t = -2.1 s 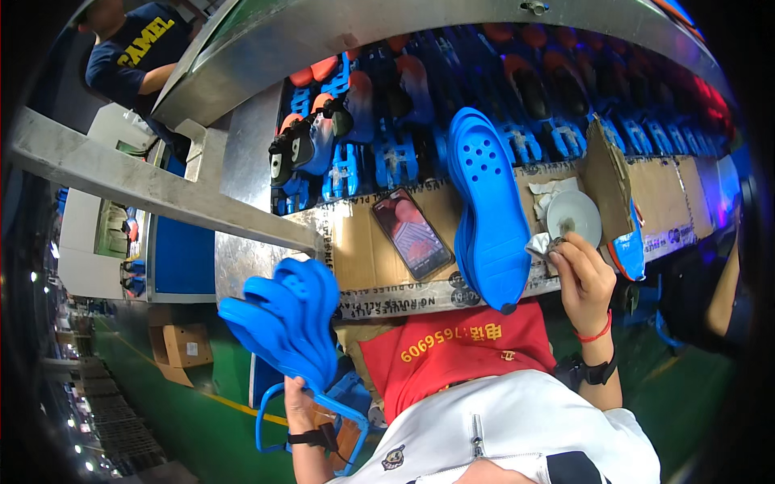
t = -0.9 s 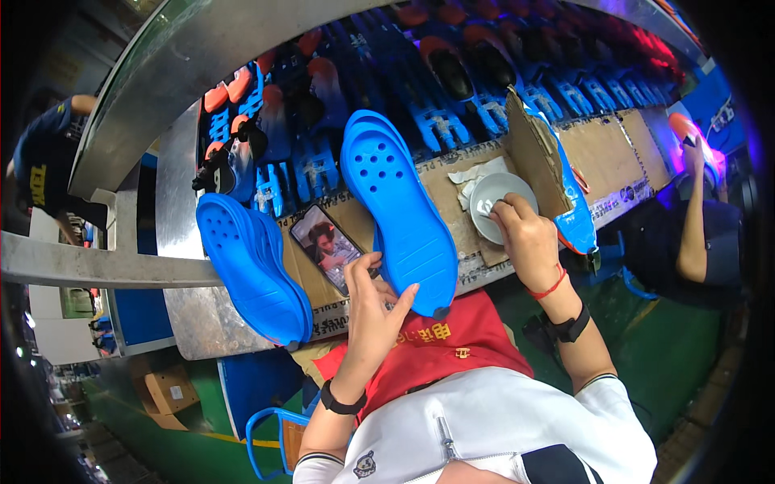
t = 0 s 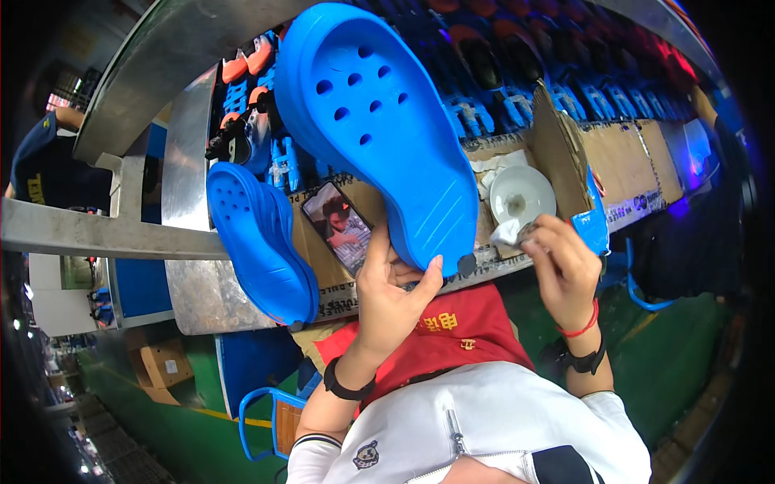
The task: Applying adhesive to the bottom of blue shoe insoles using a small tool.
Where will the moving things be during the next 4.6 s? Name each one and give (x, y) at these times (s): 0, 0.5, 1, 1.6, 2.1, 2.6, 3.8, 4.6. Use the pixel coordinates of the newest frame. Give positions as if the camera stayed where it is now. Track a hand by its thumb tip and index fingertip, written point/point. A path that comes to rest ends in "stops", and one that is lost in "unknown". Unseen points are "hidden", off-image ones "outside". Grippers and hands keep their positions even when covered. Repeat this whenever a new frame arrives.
metal clip tool with white swab: (513, 234) (478, 265) (484, 254) (496, 252) (485, 262) (487, 258) (503, 257) (553, 234)
blue shoe sole: (394, 145) (415, 141) (432, 142) (444, 142) (449, 141) (453, 140) (463, 140) (415, 39)
left hand: (438, 260)/(393, 206) (443, 264)/(402, 211) (448, 266)/(412, 211) (453, 265)/(417, 210) (452, 263)/(415, 208) (455, 262)/(418, 208) (456, 267)/(423, 213) (442, 213)/(371, 119)
right hand: (530, 245)/(534, 236) (494, 274)/(501, 263) (502, 266)/(507, 256) (513, 261)/(519, 254) (506, 269)/(511, 262) (504, 271)/(509, 262) (518, 271)/(524, 261) (562, 249)/(572, 246)

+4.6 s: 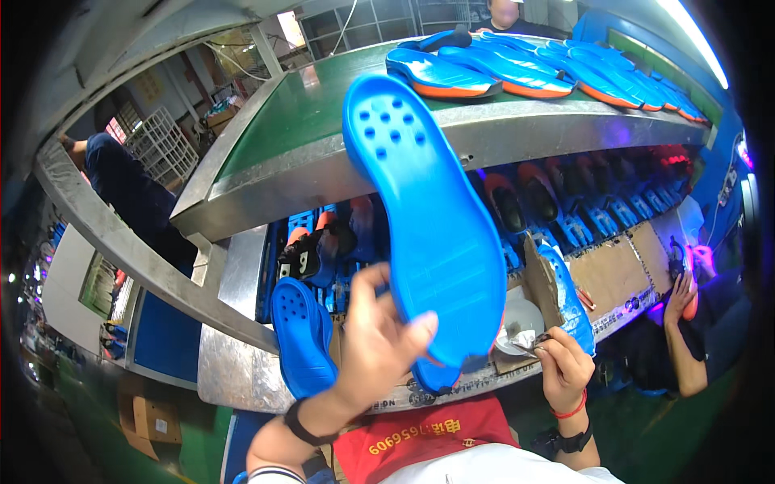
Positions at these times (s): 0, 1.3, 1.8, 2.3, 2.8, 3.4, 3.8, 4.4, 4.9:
metal clip tool with white swab: (530, 340) (504, 323) (511, 328) (486, 356) (473, 358) (482, 355) (487, 353) (476, 360) (476, 367)
blue shoe sole: (299, 341) (287, 328) (416, 296) (409, 271) (429, 272) stops
left hand: (436, 317)/(404, 267) (271, 371)/(267, 361) (435, 375)/(423, 331) (439, 353)/(411, 326) (445, 363)/(416, 329) stops
right hand: (538, 351)/(545, 346) (511, 328)/(514, 324) (518, 332)/(522, 327) (499, 365)/(503, 357) (482, 372)/(488, 361) (492, 366)/(498, 356) (499, 363)/(504, 354) (488, 373)/(492, 363) (493, 381)/(489, 367)

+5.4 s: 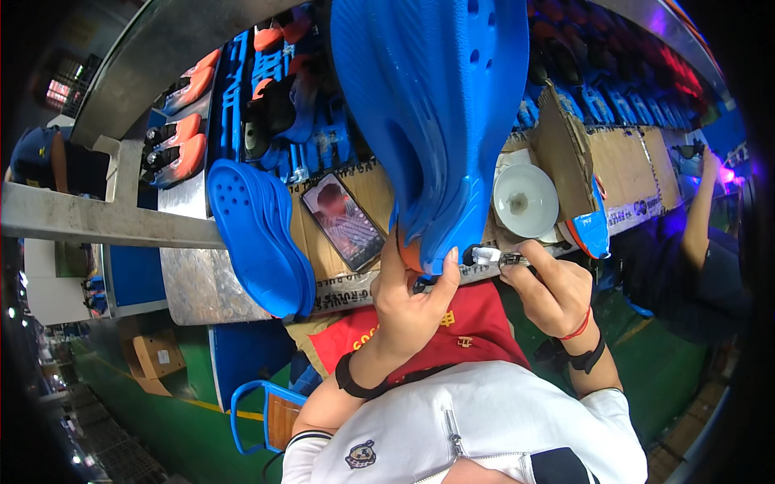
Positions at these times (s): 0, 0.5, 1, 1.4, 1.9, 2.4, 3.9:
metal clip tool with white swab: (495, 257) (505, 252) (497, 258) (494, 254) (578, 239) (520, 200) (527, 220)
blue shoe sole: (434, 127) (442, 128) (439, 131) (438, 94) hidden hidden hidden
blue shoe sole: (421, 183) (421, 183) (421, 183) (421, 183) (421, 183) (421, 183) (405, 143)
right hand: (520, 285)/(514, 263) (526, 269)/(524, 259) (511, 275)/(517, 263) (509, 270)/(520, 260) (587, 253)/(597, 248) (527, 210)/(532, 202) (545, 230)/(544, 221)

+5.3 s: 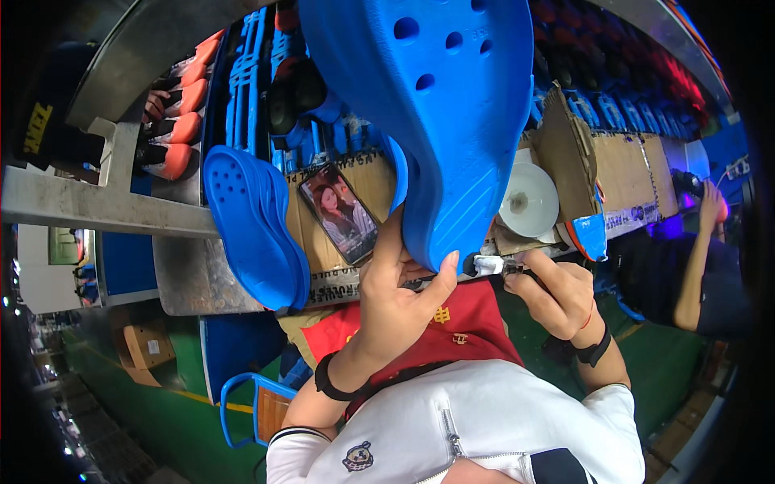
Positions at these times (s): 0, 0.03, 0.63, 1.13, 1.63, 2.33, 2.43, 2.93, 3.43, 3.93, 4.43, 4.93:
metal clip tool with white swab: (496, 265) (497, 264) (499, 262) (492, 270) (495, 277) (497, 270) (500, 268) (511, 267) (493, 281) (498, 268) (506, 263) (500, 272)
blue shoe sole: (438, 121) (438, 121) (460, 124) (471, 124) (484, 122) (475, 124) (477, 125) (472, 126) (465, 124) (473, 124) (482, 124) (469, 120)
right hand: (521, 292)/(514, 272) (521, 291)/(514, 272) (514, 278)/(517, 269) (502, 287)/(511, 273) (507, 289)/(513, 278) (522, 296)/(513, 277) (524, 294)/(515, 276) (529, 284)/(526, 272) (508, 296)/(512, 283) (522, 292)/(514, 277) (527, 284)/(524, 271) (519, 284)/(518, 278)

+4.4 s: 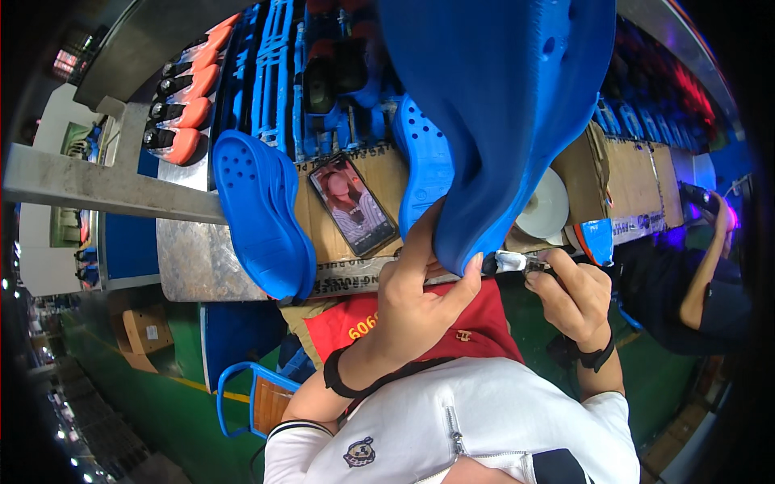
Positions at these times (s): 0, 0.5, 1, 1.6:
metal clip tool with white swab: (518, 263) (512, 271) (508, 279) (555, 256)
blue shoe sole: (504, 121) (491, 116) (485, 120) (470, 57)
left hand: (477, 262)/(447, 204) (478, 260)/(444, 202) (475, 265)/(440, 202) (489, 236)/(434, 157)
right hand: (537, 284)/(536, 271) (530, 284)/(530, 278) (526, 300)/(525, 286) (558, 272)/(572, 270)

